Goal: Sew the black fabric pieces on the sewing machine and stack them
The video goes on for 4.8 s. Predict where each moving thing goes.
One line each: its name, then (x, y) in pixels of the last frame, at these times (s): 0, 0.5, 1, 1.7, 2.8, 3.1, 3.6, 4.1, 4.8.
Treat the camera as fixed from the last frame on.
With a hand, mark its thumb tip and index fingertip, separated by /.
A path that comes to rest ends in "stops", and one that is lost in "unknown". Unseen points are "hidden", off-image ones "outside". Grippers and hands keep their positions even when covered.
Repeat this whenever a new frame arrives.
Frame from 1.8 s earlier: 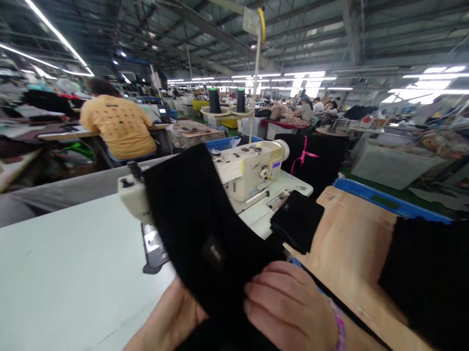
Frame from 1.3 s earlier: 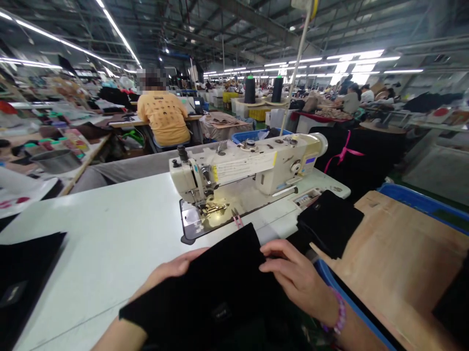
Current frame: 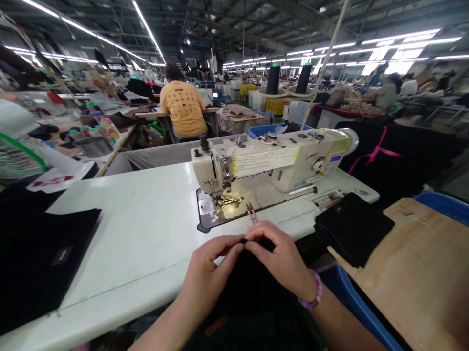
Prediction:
black fabric piece with label: (242, 278) (234, 266) (208, 257) (202, 268) (196, 263) (195, 263) (229, 273) (201, 273) (208, 264)
left hand: (240, 245)/(245, 242) (226, 238)/(226, 240) (187, 229)/(182, 227) (174, 231)/(173, 229) (167, 233)/(163, 231) (166, 233)/(163, 235) (222, 241)/(233, 238) (188, 210)/(192, 217) (214, 212)/(213, 217)
right hand: (247, 243)/(248, 244) (246, 252)/(252, 252) (243, 245)/(242, 233) (232, 263)/(230, 253) (235, 245)/(235, 245) (237, 238)/(240, 239) (231, 237)/(234, 247) (218, 259)/(226, 267) (218, 239)/(215, 228)

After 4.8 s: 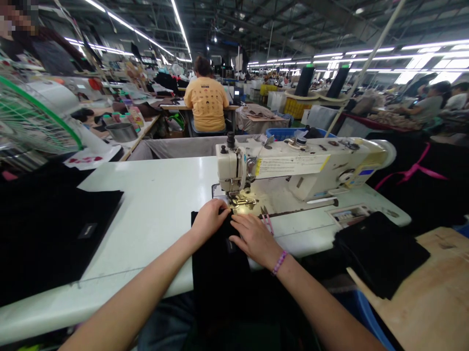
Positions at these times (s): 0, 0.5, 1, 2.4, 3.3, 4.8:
black fabric piece with label: (218, 261) (218, 259) (218, 253) (216, 252) (206, 252) (220, 247)
left hand: (228, 210)/(226, 214) (226, 205)/(224, 210) (226, 201)/(224, 205) (191, 289)/(185, 290) (188, 304)/(191, 317) (197, 301)/(197, 329)
right hand: (231, 237)/(228, 225) (231, 232)/(231, 223) (230, 226)/(231, 218) (231, 286)/(217, 273) (202, 298)/(187, 298) (248, 261)/(250, 276)

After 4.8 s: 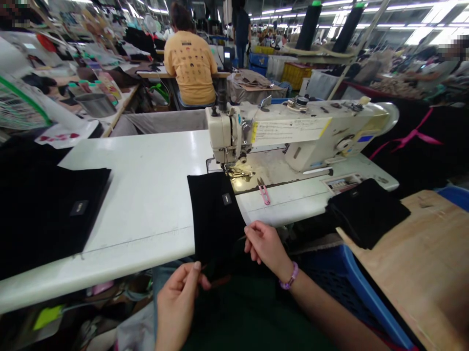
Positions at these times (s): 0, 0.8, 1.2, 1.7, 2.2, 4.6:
black fabric piece with label: (216, 216) (215, 209) (213, 204) (209, 188) (207, 170) (78, 181)
black fabric piece with label: (368, 210) (368, 210) (368, 210) (368, 210) (368, 210) (257, 217)
left hand: (198, 262)/(201, 284) (235, 234)/(236, 237) (235, 214)/(234, 198) (229, 199)/(229, 187) (227, 199)/(230, 197) (185, 195)/(220, 203)
right hand: (244, 227)/(246, 240) (250, 232)/(245, 230) (244, 234)/(239, 238) (238, 213)/(234, 216) (231, 196)/(229, 198) (289, 259)/(274, 254)

